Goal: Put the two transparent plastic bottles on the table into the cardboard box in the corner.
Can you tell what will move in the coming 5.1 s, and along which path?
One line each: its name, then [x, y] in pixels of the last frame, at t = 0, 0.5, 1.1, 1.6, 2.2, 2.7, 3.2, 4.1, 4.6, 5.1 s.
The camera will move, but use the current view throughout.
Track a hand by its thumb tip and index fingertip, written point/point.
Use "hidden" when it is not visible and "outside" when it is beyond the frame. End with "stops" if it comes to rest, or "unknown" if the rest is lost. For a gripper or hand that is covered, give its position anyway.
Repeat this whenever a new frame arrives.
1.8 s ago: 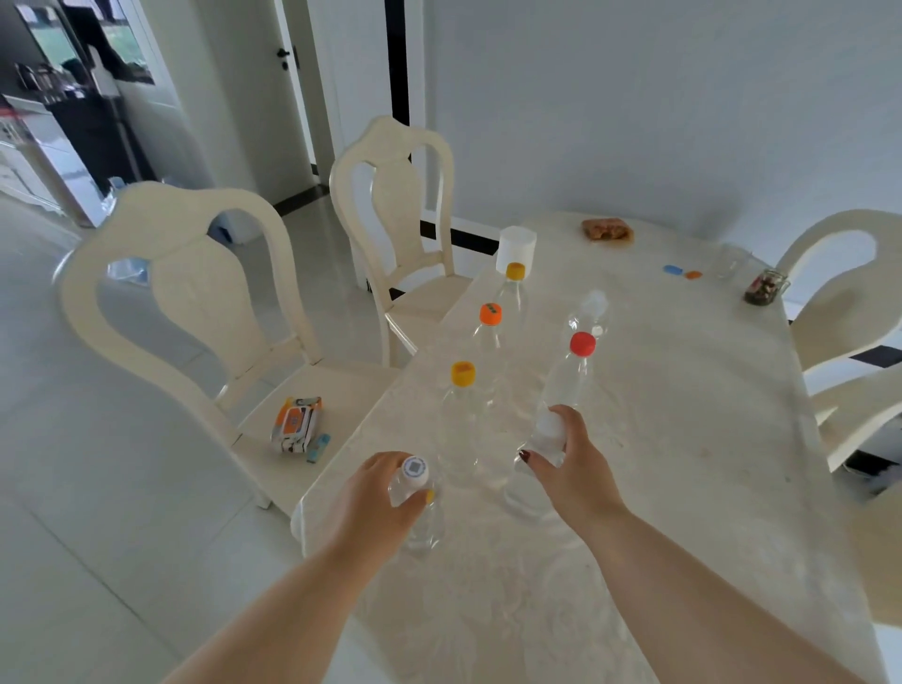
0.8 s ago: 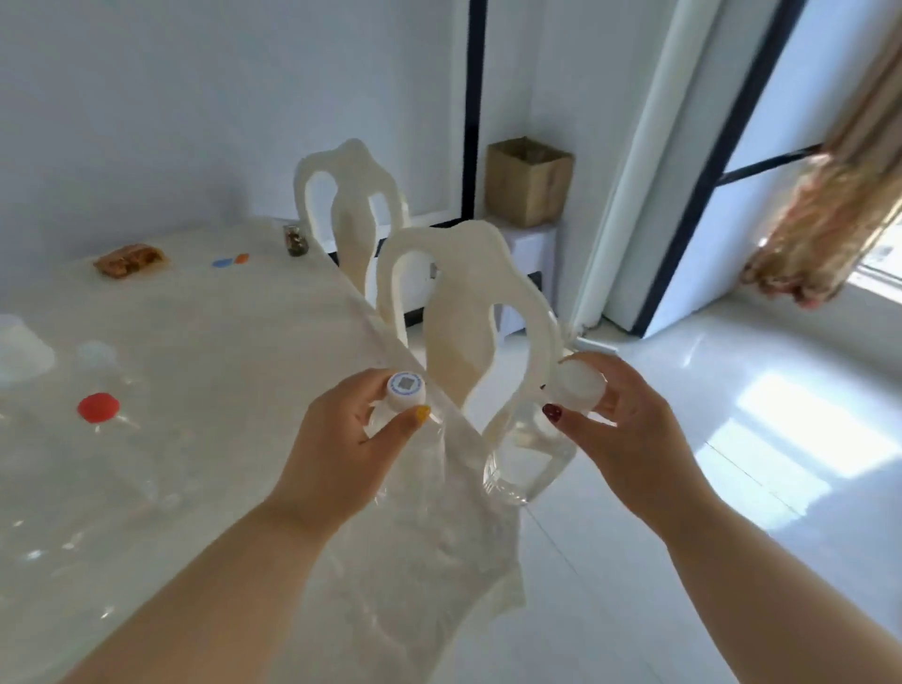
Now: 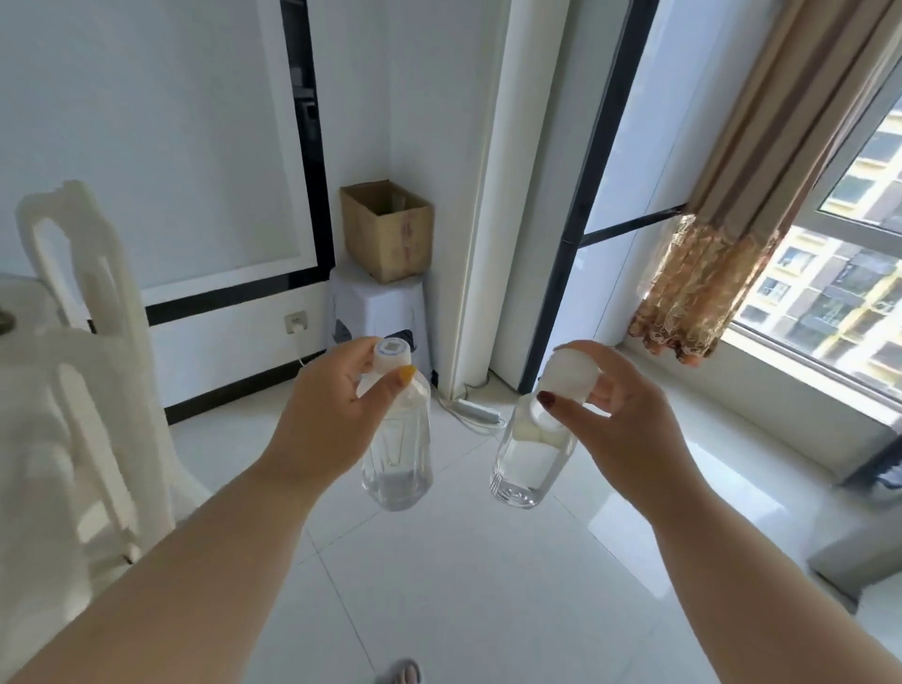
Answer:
clear bottle with blue-printed white cap: [396, 430] [414, 227] [392, 160] [374, 166] [364, 210] [365, 213] [363, 215] [363, 215] [363, 215] hidden
clear bottle with wide white cap: [538, 434] [480, 229] [433, 136] [391, 154] [382, 203] [381, 207] [379, 183] [396, 195] [396, 195] hidden
left hand: [411, 366]/[411, 361] [422, 193]/[418, 197] [394, 141]/[390, 138] [379, 149]/[374, 149] [358, 199]/[358, 201] [353, 202]/[357, 202] [360, 181]/[356, 177] [384, 138]/[363, 120] [382, 186]/[350, 157] [473, 449]/[387, 466]
right hand: [541, 400]/[554, 356] [481, 215]/[487, 191] [430, 138]/[432, 121] [389, 156]/[390, 146] [388, 203]/[380, 198] [390, 205]/[382, 200] [379, 182]/[378, 175] [410, 134]/[403, 114] [402, 161]/[389, 132] [447, 355]/[398, 316]

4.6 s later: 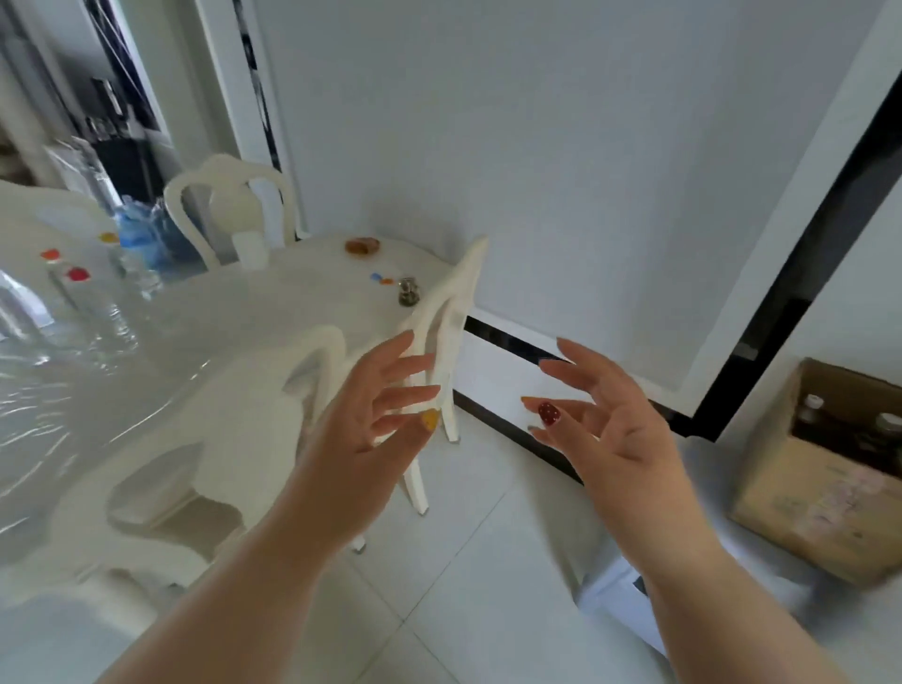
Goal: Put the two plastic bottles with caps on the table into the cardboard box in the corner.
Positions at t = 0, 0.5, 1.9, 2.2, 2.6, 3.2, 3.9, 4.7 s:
clear bottle with yellow cap: [14, 313] [14, 313] [14, 313] [14, 313] [14, 313] [7, 323] outside outside
ribbed clear bottle with red cap: [101, 310] [101, 310] [101, 310] [101, 310] [101, 310] [101, 315] [38, 323] outside
left hand: [427, 418]/[419, 343] outside outside outside outside outside outside outside
right hand: [547, 409]/[563, 343] outside outside outside outside [49, 278]/[82, 270] outside outside

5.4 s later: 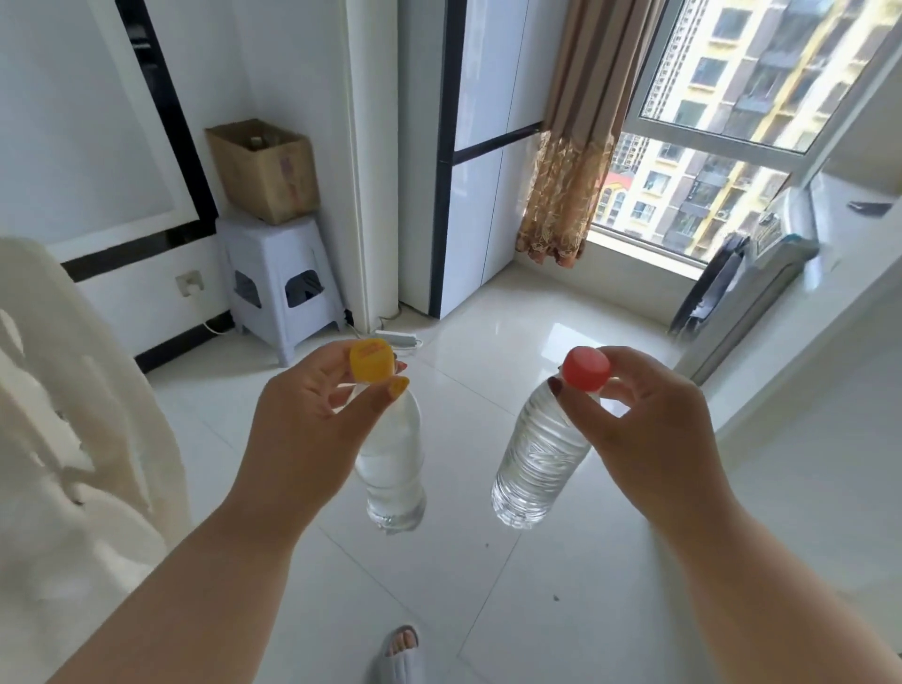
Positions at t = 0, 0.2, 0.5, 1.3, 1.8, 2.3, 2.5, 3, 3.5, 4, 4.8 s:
clear bottle with yellow cap: [388, 440] [392, 293] [383, 189] [311, 98] [251, 53] [243, 107] [248, 133] [249, 144] stops
ribbed clear bottle with red cap: [545, 444] [509, 320] [464, 206] [354, 91] [276, 53] [262, 110] [266, 129] [271, 144] stops
left hand: [400, 376]/[400, 364] [406, 249]/[408, 238] [396, 160]/[392, 157] [311, 84]/[307, 84] [251, 47]/[247, 44] [250, 107]/[245, 101] [254, 130]/[249, 128] [249, 145]/[246, 144] [251, 148]/[246, 147] [250, 151]/[244, 147] [187, 43]/[166, 27]
right hand: [555, 385]/[569, 369] [513, 275]/[524, 261] [468, 170]/[475, 165] [350, 78]/[351, 74] [274, 45]/[278, 47] [257, 108]/[259, 105] [262, 128]/[263, 124] [269, 145]/[267, 142] [271, 147]/[268, 145] [270, 149]/[267, 141] [212, 40]/[204, 26]

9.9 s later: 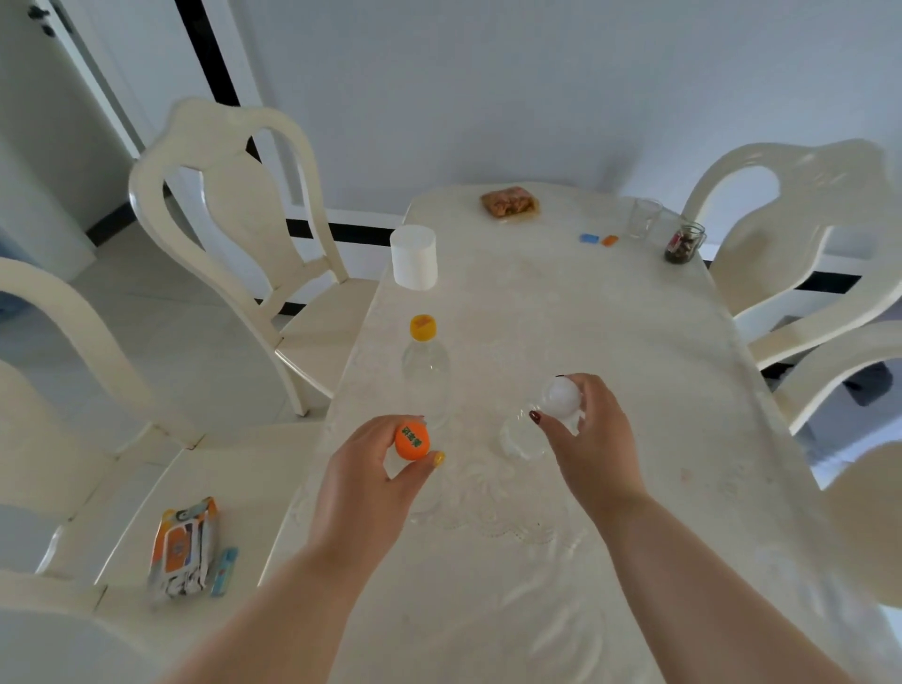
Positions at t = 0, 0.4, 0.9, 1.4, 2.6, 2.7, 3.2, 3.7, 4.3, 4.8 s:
clear bottle with orange cap: [416, 477] [490, 506] outside hidden outside outside outside outside outside outside
clear bottle with large translucent cap: [540, 419] [672, 540] hidden hidden outside outside outside outside outside outside
left hand: [433, 457]/[428, 435] [540, 516]/[532, 476] unknown
right hand: [535, 412]/[556, 387] [699, 530]/[750, 500] unknown

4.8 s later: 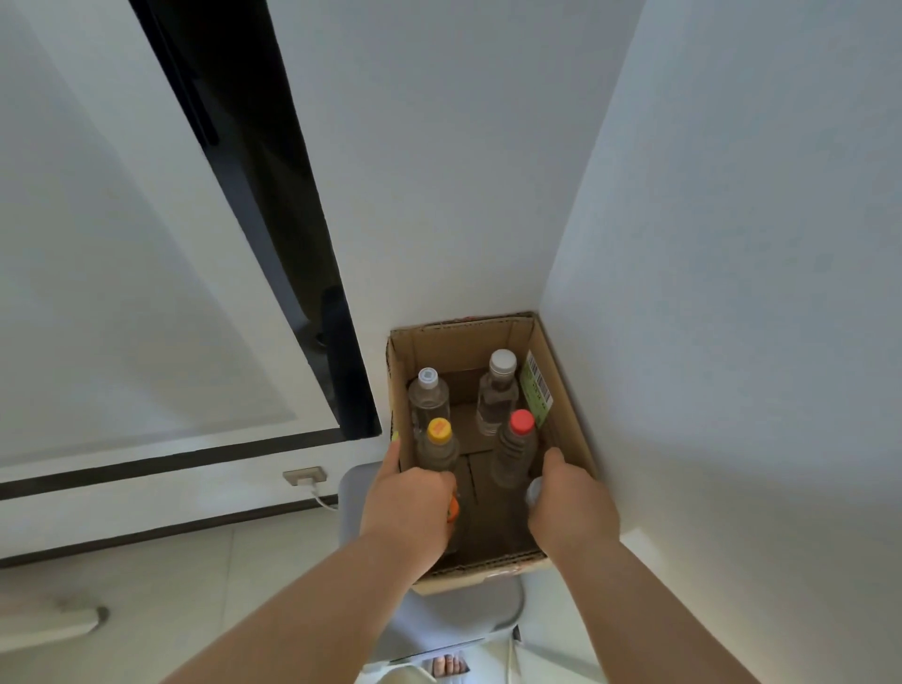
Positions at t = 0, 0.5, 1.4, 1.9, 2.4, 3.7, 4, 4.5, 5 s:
left hand: [453, 499]/[450, 496] [447, 523]/[452, 507] outside unknown
right hand: [537, 489]/[541, 464] [539, 497]/[542, 472] outside unknown

